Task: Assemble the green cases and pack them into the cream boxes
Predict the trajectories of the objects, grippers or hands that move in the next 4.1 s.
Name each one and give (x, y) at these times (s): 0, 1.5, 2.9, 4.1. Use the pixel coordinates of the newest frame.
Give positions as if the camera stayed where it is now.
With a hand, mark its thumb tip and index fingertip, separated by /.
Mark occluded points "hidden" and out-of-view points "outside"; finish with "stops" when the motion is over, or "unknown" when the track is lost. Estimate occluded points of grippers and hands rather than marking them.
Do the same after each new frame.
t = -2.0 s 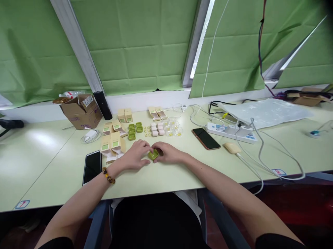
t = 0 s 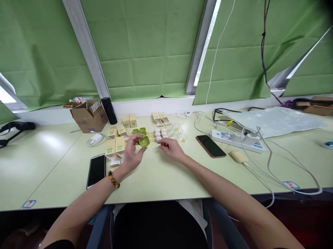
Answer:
green case: (144, 141) (147, 143) (149, 146) (149, 145)
left hand: (147, 147)/(141, 137) (148, 147)/(146, 135) (152, 153)/(150, 141) (152, 152)/(146, 138)
right hand: (159, 146)/(157, 145) (157, 139)/(158, 135) (153, 146)/(152, 146) (152, 150)/(149, 140)

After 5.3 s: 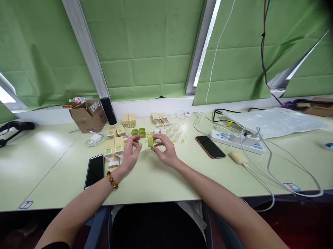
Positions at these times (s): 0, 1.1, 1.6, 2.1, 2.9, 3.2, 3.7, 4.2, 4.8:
green case: (151, 142) (148, 146) (148, 145) (148, 145) (147, 143) (142, 140) stops
left hand: (142, 143)/(141, 137) (148, 150)/(148, 140) (148, 149)/(147, 139) (148, 150)/(147, 139) (146, 148)/(144, 138) (143, 145)/(138, 136) (144, 146)/(139, 137) (143, 145)/(138, 136) (146, 148)/(140, 138)
right hand: (153, 147)/(152, 137) (154, 150)/(147, 146) (154, 150)/(148, 146) (154, 150)/(147, 147) (153, 148)/(152, 140) (166, 137)/(164, 131) (167, 139)/(165, 137) (166, 135)/(161, 132) (166, 132)/(160, 134)

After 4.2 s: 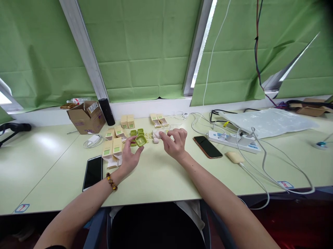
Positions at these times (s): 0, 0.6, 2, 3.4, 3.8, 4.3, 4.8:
green case: (140, 141) (142, 143) (143, 143) (146, 146) (143, 146) (141, 144) (143, 147)
pale pink insert: (159, 135) (160, 134) (152, 142) (151, 144) (149, 145) (146, 145) (146, 149)
left hand: (142, 146)/(136, 137) (144, 148)/(138, 139) (145, 149)/(141, 138) (148, 150)/(146, 140) (147, 150)/(145, 139) (146, 148)/(145, 138) (148, 149)/(150, 142)
right hand: (164, 136)/(159, 133) (164, 133)/(158, 135) (148, 144)/(150, 140) (149, 143)/(146, 145) (146, 145)/(144, 146) (147, 151)/(147, 139) (149, 151)/(144, 145)

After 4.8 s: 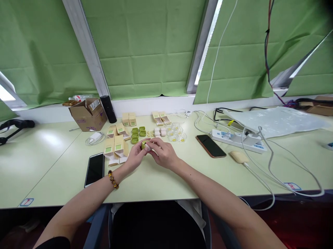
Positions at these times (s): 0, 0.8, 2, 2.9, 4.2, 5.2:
green case: (144, 145) (143, 146) (144, 146) (139, 140) (137, 141) (134, 136)
pale pink insert: (147, 147) (146, 148) (143, 146) (140, 138) (137, 137) (137, 135)
left hand: (149, 147)/(151, 140) (148, 147)/(150, 140) (146, 144)/(148, 142) (136, 137)/(140, 135) (134, 138)/(137, 134) (134, 137)/(133, 130)
right hand: (150, 149)/(146, 143) (150, 149)/(145, 141) (147, 151)/(145, 140) (153, 152)/(152, 150) (161, 134)/(161, 137) (158, 143)/(155, 138)

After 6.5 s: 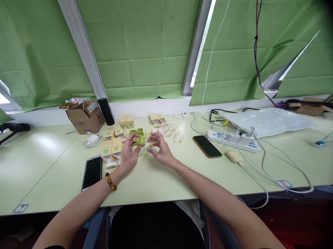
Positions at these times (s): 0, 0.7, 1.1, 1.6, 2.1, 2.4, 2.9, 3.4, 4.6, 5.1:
green case: (140, 140) (143, 143) (144, 144) (146, 143) (148, 140) (148, 142) (147, 142) (147, 148) (149, 153) (149, 153)
clear plastic cover: (149, 143) (148, 144) (147, 146) (147, 147) (148, 145) (147, 147) (147, 146) (147, 152) (150, 158) (150, 158)
small yellow ring pin: (136, 140) (139, 142) (141, 143) (143, 143) (147, 139) (147, 141) hidden hidden (150, 152) (150, 152)
left hand: (142, 146)/(136, 134) (145, 148)/(139, 135) (145, 149)/(140, 136) (145, 149)/(139, 136) (145, 150)/(144, 141) (146, 149)/(144, 141) (146, 148)/(144, 139) (147, 152)/(144, 147) (143, 149)/(143, 145) (141, 148)/(143, 145)
right hand: (148, 149)/(151, 136) (147, 151)/(150, 136) (146, 152)/(150, 137) (147, 150)/(148, 136) (147, 146)/(150, 136) (144, 149)/(150, 140) (148, 146)/(148, 138) (148, 151)/(150, 145) (161, 129)/(159, 128) (157, 128)/(155, 128)

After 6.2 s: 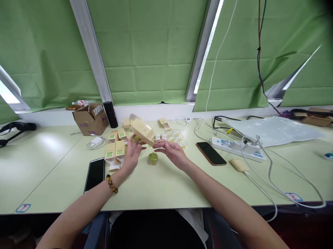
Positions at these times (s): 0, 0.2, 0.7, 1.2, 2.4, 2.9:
cream box: (143, 131) (137, 136) (134, 138) (150, 145) (153, 145) (155, 144)
left hand: (140, 144)/(137, 135) (138, 145)/(138, 136) (134, 140)/(141, 136) (146, 148)/(144, 139) (149, 153)/(148, 143) (152, 159)/(149, 141)
right hand: (166, 144)/(157, 147) (158, 151)/(150, 154) (157, 158)/(150, 155) (155, 158)/(149, 150) (156, 152)/(153, 144) (156, 150)/(155, 141)

